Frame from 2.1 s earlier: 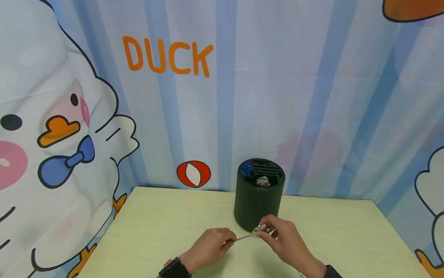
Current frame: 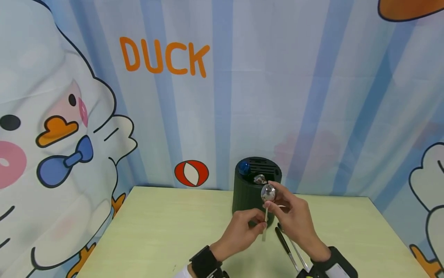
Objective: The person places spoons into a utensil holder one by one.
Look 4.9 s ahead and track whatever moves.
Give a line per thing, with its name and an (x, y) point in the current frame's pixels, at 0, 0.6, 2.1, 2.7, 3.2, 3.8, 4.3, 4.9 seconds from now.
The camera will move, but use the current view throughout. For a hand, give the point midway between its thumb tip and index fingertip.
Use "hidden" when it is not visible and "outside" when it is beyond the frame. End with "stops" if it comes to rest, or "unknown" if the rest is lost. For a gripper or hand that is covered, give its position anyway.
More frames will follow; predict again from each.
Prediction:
silver metal spoon: (266, 212) (271, 198) (275, 157) (273, 153) (271, 158) (272, 162) (270, 166) (269, 171)
left hand: (263, 217) (267, 203) (271, 160) (269, 154) (268, 150) (269, 147) (267, 155) (265, 164)
right hand: (264, 189) (270, 175) (276, 139) (273, 135) (271, 141) (270, 150) (268, 157) (267, 165)

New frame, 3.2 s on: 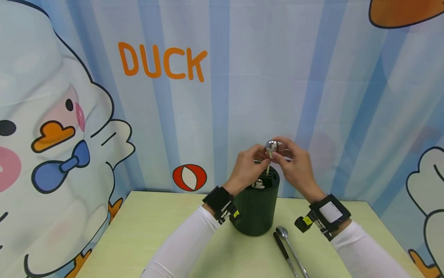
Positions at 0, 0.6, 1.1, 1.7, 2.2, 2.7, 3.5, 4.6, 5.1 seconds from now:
silver metal spoon: (269, 162) (270, 167) (268, 170) (267, 175) (266, 180) (261, 179) (253, 177) stops
black-handled spoon: (287, 259) (287, 259) (287, 259) (287, 259) (287, 259) (287, 259) (287, 259) (287, 262) (285, 270)
left hand: (266, 155) (267, 152) (265, 160) (263, 169) (262, 173) (262, 169) (286, 218) (281, 255) (278, 259)
right hand: (269, 146) (268, 154) (266, 162) (265, 169) (263, 175) (268, 172) (290, 212) unknown

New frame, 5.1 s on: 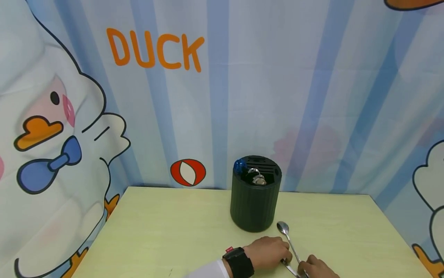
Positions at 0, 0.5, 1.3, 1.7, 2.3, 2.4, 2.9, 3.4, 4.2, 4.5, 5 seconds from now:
black-handled spoon: (287, 265) (288, 262) (291, 247) (293, 240) (292, 232) (292, 231) (289, 226) (285, 226) (277, 226) (274, 222) (276, 206)
left hand: (279, 253) (280, 253) (281, 239) (282, 234) (283, 229) (283, 228) (282, 224) (279, 225) (271, 191) (271, 189) (274, 175)

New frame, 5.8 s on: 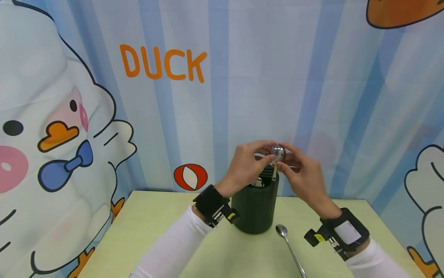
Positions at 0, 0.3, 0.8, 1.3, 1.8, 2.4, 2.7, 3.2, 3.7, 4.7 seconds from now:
black-handled spoon: (275, 171) (273, 163) (271, 158) (267, 162) (266, 169) (267, 174) (266, 176) (266, 178) hidden hidden
left hand: (271, 150) (270, 141) (268, 135) (264, 143) (262, 157) (262, 166) (262, 169) (262, 171) (264, 160) (288, 232)
right hand: (274, 154) (272, 145) (270, 138) (265, 145) (264, 158) (264, 168) (263, 172) (262, 172) (268, 171) (290, 216)

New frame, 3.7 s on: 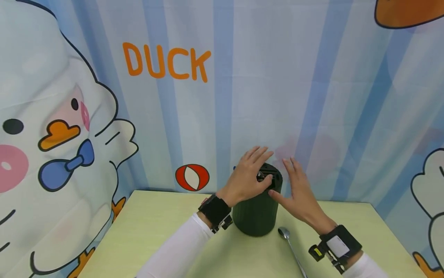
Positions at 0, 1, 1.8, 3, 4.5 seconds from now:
long silver metal spoon: (293, 253) (293, 253) (293, 253) (288, 259) (266, 229)
left hand: (268, 162) (291, 236) (291, 248) (284, 254) (264, 231)
right hand: (271, 173) (293, 219) (293, 250) (295, 266) (261, 246)

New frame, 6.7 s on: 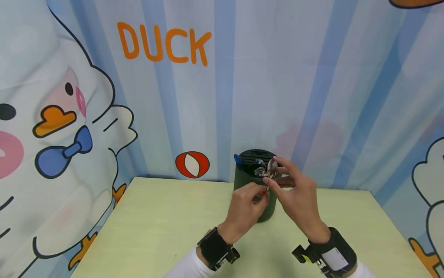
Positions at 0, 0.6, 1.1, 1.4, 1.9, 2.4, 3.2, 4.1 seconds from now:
long silver metal spoon: (268, 188) (270, 184) (275, 169) (278, 161) (278, 150) (276, 151) (273, 158) hidden
left hand: (265, 189) (268, 183) (272, 169) (275, 160) (274, 149) (273, 148) (272, 146) (268, 160)
right hand: (265, 168) (270, 160) (276, 146) (279, 137) (279, 129) (277, 134) (272, 148) (269, 161)

